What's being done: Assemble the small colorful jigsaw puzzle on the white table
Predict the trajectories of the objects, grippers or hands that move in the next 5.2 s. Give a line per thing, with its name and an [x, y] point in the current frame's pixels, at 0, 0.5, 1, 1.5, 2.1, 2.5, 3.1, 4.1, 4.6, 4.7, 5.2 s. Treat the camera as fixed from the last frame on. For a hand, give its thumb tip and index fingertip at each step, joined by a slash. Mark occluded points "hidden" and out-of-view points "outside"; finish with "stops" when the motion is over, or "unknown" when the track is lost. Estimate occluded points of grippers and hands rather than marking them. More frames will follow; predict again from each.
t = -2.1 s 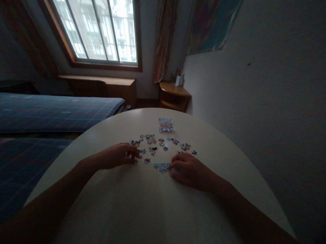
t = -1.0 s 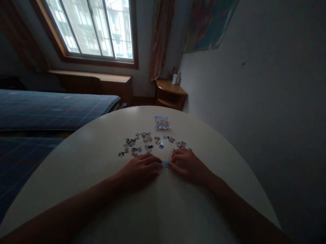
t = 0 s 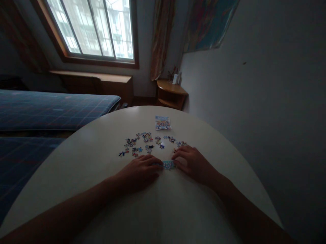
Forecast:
left hand: [156, 173]/[163, 170] [157, 173]/[164, 171] [158, 175]/[165, 170] [157, 176]/[165, 171] [129, 139]/[130, 139] [126, 139]/[129, 139] [121, 139]/[121, 139] [137, 142]/[139, 142] [136, 143]/[139, 142] [135, 143]/[139, 144] [153, 178]/[152, 184]
right hand: [175, 162]/[172, 160] [172, 167]/[169, 168] [174, 165]/[173, 168] [177, 162]/[171, 160] [176, 161]/[173, 160] stops

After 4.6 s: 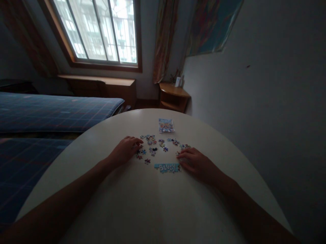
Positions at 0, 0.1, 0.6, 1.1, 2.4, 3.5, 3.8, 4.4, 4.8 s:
green patterned puzzle piece: [139, 144] [139, 146] hidden hidden [158, 188] stops
blue and white puzzle piece: hidden hidden [152, 150] [152, 150] [150, 151] [163, 167] [174, 170] [175, 173] [176, 173]
left hand: [140, 145]/[143, 144] [139, 145]/[143, 146] [157, 181]/[156, 187] [162, 189]/[162, 191] [147, 153]/[149, 150] [159, 168]/[161, 166] [155, 171]/[166, 170] [157, 178]/[168, 177] [157, 179]/[167, 177]
right hand: [181, 162]/[177, 159] [182, 162]/[177, 159] [181, 163]/[177, 160] [177, 168]/[173, 167] [177, 169]/[174, 170] [172, 169]/[169, 168] [175, 175]/[173, 172] [179, 177]/[175, 175] [178, 177]/[176, 174]

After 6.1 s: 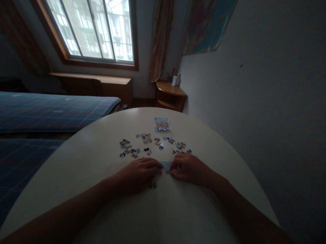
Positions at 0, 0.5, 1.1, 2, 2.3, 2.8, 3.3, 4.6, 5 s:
pale blue puzzle piece: [141, 136] [141, 136] [141, 134] [157, 154] [158, 166] [158, 170] [159, 173] hidden hidden
left hand: [152, 176]/[163, 175] [151, 176]/[163, 175] [141, 132]/[140, 133] [156, 153]/[157, 152] [156, 165]/[157, 166] [159, 171]/[156, 169] [155, 176]/[157, 172] [157, 174]/[157, 175] [158, 174]/[157, 174]
right hand: [173, 173]/[171, 171] [172, 176]/[170, 177] [172, 176]/[169, 176] [172, 176]/[169, 175] [171, 175]/[170, 175] [171, 176]/[170, 176] [172, 176]/[170, 175] [171, 151]/[170, 151] [165, 139]/[166, 137]

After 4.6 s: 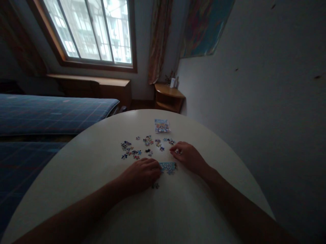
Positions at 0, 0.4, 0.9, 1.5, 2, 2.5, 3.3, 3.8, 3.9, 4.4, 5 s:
blue Bluey logo puzzle section: [166, 167] [166, 167] [166, 167] [166, 167] [166, 167] [166, 167] [166, 167] [166, 167] [166, 167] [169, 167] [173, 169]
light blue puzzle piece: [166, 140] [165, 139] [164, 141] [166, 161] [163, 169] [163, 170] [167, 172] [168, 172] [168, 172] hidden hidden
left hand: [159, 175]/[158, 176] [159, 175]/[159, 175] [160, 176]/[160, 175] [160, 176]/[160, 175] [160, 176]/[160, 176] [160, 175]/[160, 175] [159, 181]/[167, 174] [160, 179]/[166, 175] [159, 179]/[167, 174] [158, 178]/[167, 174] [160, 182]/[171, 175]
right hand: [172, 152]/[170, 152] [165, 141]/[166, 138] [166, 143]/[166, 141] [168, 161]/[166, 158] [167, 171]/[164, 171] [166, 170]/[166, 172] [172, 174]/[170, 174] [172, 173]/[173, 173] [177, 165]/[177, 166] [191, 151]/[188, 151] [178, 149]/[177, 143]

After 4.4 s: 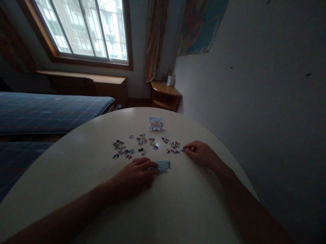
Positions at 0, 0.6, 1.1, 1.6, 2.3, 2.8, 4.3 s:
blue edge puzzle piece: hidden hidden hidden hidden [147, 159] [147, 164] [148, 173]
left hand: [152, 178]/[161, 173] [154, 182]/[165, 175] [147, 182]/[154, 169] [151, 182]/[162, 170] [141, 160]/[147, 159] [143, 169]/[148, 163] [147, 171]/[147, 172]
right hand: [186, 150]/[183, 149] [173, 148]/[172, 141] [177, 151]/[175, 143] [169, 153]/[166, 147] [163, 176]/[160, 162] [164, 180]/[159, 164] [163, 183]/[158, 164]

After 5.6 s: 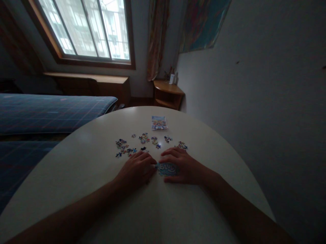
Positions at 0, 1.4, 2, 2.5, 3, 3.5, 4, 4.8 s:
left hand: [154, 168]/[156, 166] [151, 174]/[152, 173] [151, 176]/[152, 176] [153, 181]/[153, 180] [142, 157]/[147, 154] [134, 156]/[134, 154] [138, 160]/[138, 160] [139, 159]/[139, 159]
right hand: [165, 183]/[160, 163] [168, 177]/[162, 170] [168, 177]/[162, 171] [168, 177]/[161, 171] [172, 158]/[168, 156] [181, 149]/[177, 147] [185, 145]/[181, 144] [182, 146]/[180, 144]

